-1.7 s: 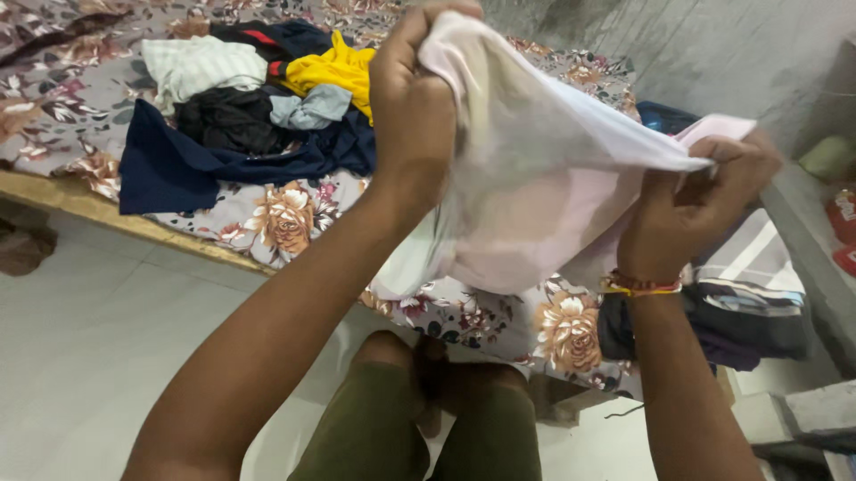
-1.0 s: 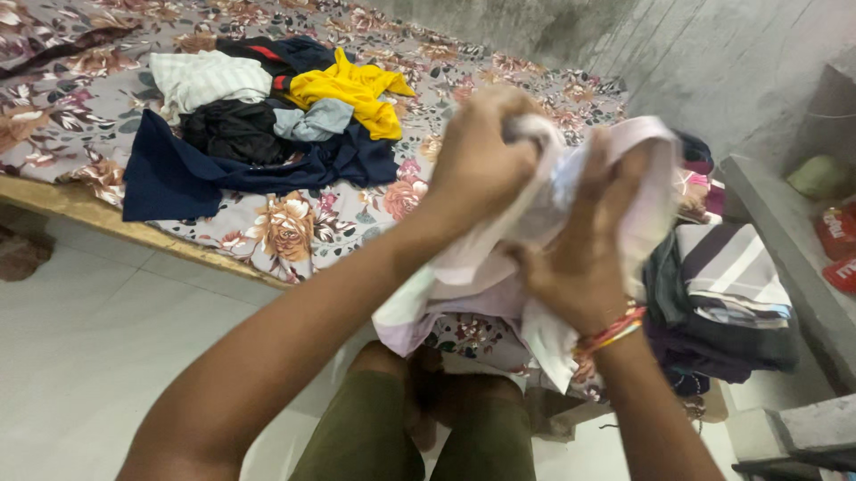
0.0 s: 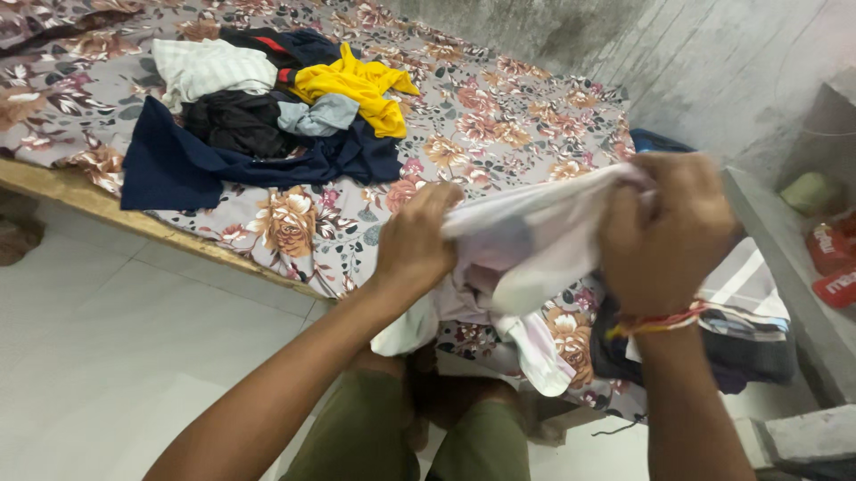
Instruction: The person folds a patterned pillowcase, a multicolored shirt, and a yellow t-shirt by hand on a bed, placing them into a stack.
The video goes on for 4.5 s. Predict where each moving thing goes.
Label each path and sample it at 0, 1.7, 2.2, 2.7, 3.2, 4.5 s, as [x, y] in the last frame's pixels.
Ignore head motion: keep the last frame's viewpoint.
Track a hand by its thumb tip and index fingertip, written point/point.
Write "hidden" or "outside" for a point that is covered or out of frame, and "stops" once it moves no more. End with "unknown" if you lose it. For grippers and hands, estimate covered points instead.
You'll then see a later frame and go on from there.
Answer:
pastel tie-dye t-shirt: [508, 261] [485, 213] [459, 238] [451, 262] [426, 269] [432, 235]
right hand: [634, 179]/[635, 171] [825, 91]/[826, 69] [614, 137]/[624, 130] [530, 199]/[572, 164] [565, 200]/[568, 197] [554, 184]/[564, 165]

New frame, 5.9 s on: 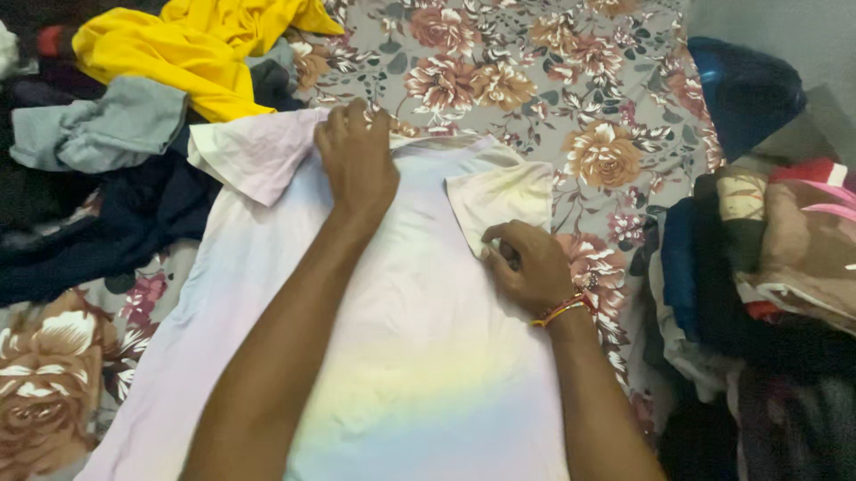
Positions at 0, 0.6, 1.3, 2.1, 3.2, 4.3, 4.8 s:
pastel tie-dye t-shirt: [381, 314] [353, 324] [359, 331] [397, 322] [402, 315] [371, 425] [378, 424]
left hand: [381, 151]/[387, 120] [233, 71]/[222, 69] [322, 215]/[314, 186] [369, 131]/[372, 130] [368, 110]/[362, 90] outside/[167, 445] [180, 472]/[175, 448]
right hand: [487, 256]/[489, 243] [481, 257]/[484, 244] [481, 258]/[484, 245] [486, 259]/[491, 248] [543, 164]/[555, 161] outside outside

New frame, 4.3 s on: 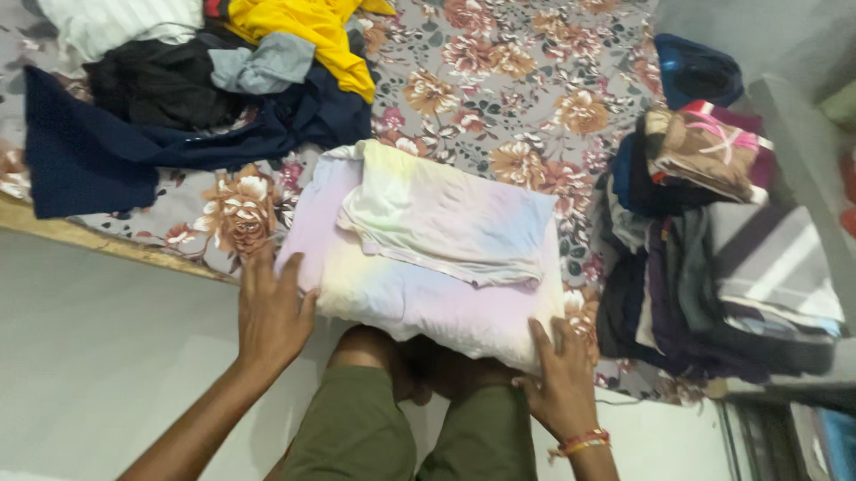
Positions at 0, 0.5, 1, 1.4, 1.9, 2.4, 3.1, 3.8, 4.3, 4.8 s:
pastel tie-dye t-shirt: [428, 254] [433, 253] [441, 230] [449, 212] [462, 213] [449, 216] [446, 216] [444, 212] [441, 212] [433, 212]
left hand: [314, 294]/[297, 255] [291, 289]/[285, 275] [277, 196]/[268, 190] [320, 192]/[312, 178] [327, 177]/[321, 170] [340, 180]/[326, 167] [325, 181]/[308, 160] [443, 221]/[436, 192] [506, 215]/[492, 181] [490, 207]/[482, 182]
right hand: [522, 375]/[537, 321] [574, 361]/[567, 340] [604, 278]/[606, 266] [574, 247]/[589, 237] [599, 210]/[622, 197] [560, 237]/[580, 218] [568, 253]/[585, 239] [543, 265]/[552, 256] [544, 258]/[563, 261] [542, 250]/[559, 253]

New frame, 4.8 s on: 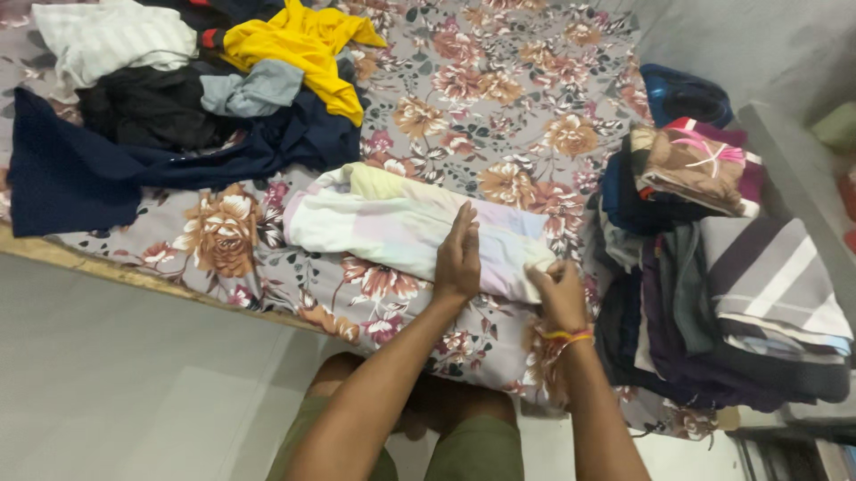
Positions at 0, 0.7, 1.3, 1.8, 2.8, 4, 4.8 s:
pastel tie-dye t-shirt: [417, 234] [445, 243] [409, 236] [410, 238] [470, 249] [458, 254] [466, 250]
left hand: [472, 227]/[465, 203] [536, 313]/[537, 268] [495, 338]/[464, 293] [362, 267]/[328, 240] [460, 218]/[466, 192] [453, 284]/[436, 240] [434, 282]/[436, 244]
right hand: [530, 270]/[548, 272] [575, 277]/[594, 254] [434, 276]/[442, 212] [451, 303]/[443, 283] [440, 312]/[442, 282] [468, 252]/[461, 231] [496, 255]/[520, 251]

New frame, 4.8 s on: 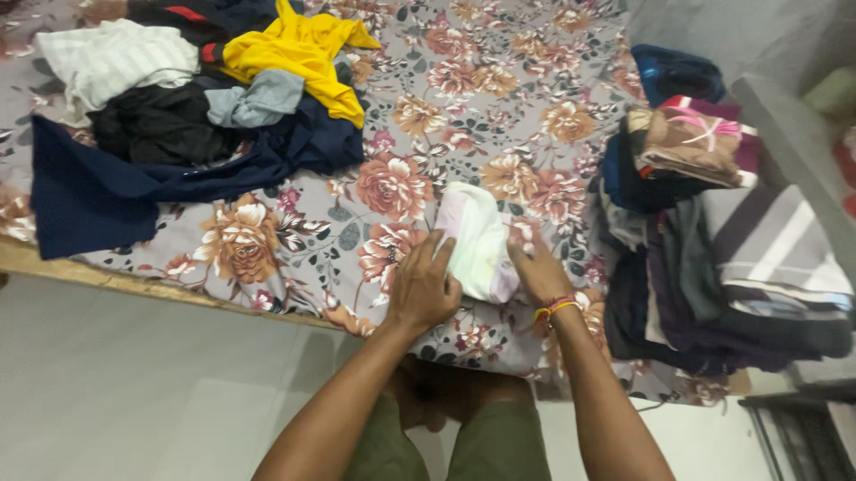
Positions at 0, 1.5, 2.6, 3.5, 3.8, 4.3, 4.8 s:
pastel tie-dye t-shirt: [477, 243] [589, 262] [584, 291] stops
yellow polo t-shirt: [297, 53] [297, 53] [297, 53] [309, 80] [361, 184] [373, 219] [434, 162]
left hand: [450, 277]/[448, 240] [572, 275]/[548, 231] [303, 228]/[295, 215] [309, 229]/[296, 193] [323, 235]/[306, 189] [338, 265]/[348, 237] [347, 69]/[349, 20]
right hand: [507, 246]/[529, 241] [606, 289]/[649, 257] [384, 196]/[381, 177] [400, 184]/[401, 196] [426, 382]/[421, 379] [430, 448]/[417, 400] [586, 284]/[655, 231]

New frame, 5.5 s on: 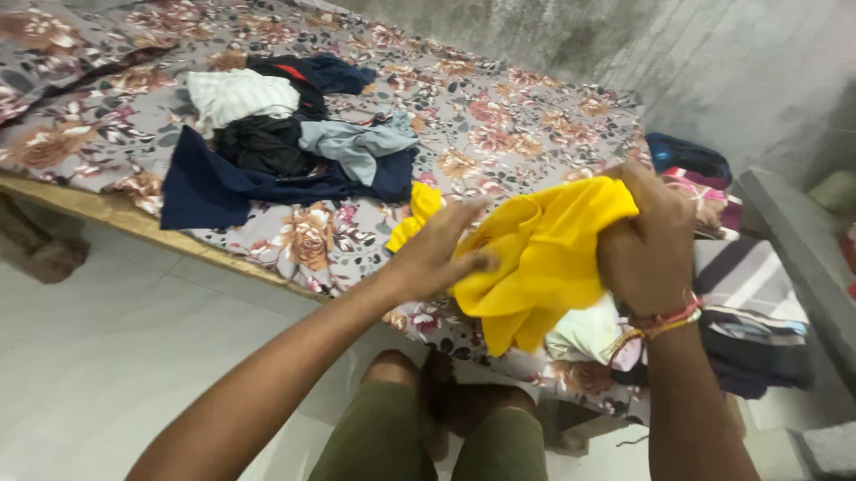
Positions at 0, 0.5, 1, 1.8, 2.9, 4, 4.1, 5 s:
yellow polo t-shirt: [542, 261] [559, 248] [509, 212] [491, 219] [498, 130] [450, 231] [448, 233] [450, 239]
left hand: [486, 261]/[483, 206] [454, 179]/[451, 188] [430, 176]/[436, 133] [384, 100]/[369, 58] [348, 83]/[356, 68] [418, 368]/[429, 341] [422, 370]/[438, 344] [440, 324]/[444, 313]
right hand: [604, 203]/[594, 184] [701, 127]/[684, 144] [750, 132]/[720, 129] [701, 146]/[687, 150] [625, 148]/[631, 134] [495, 358]/[516, 343] [491, 353]/[517, 337] [513, 366]/[513, 350]

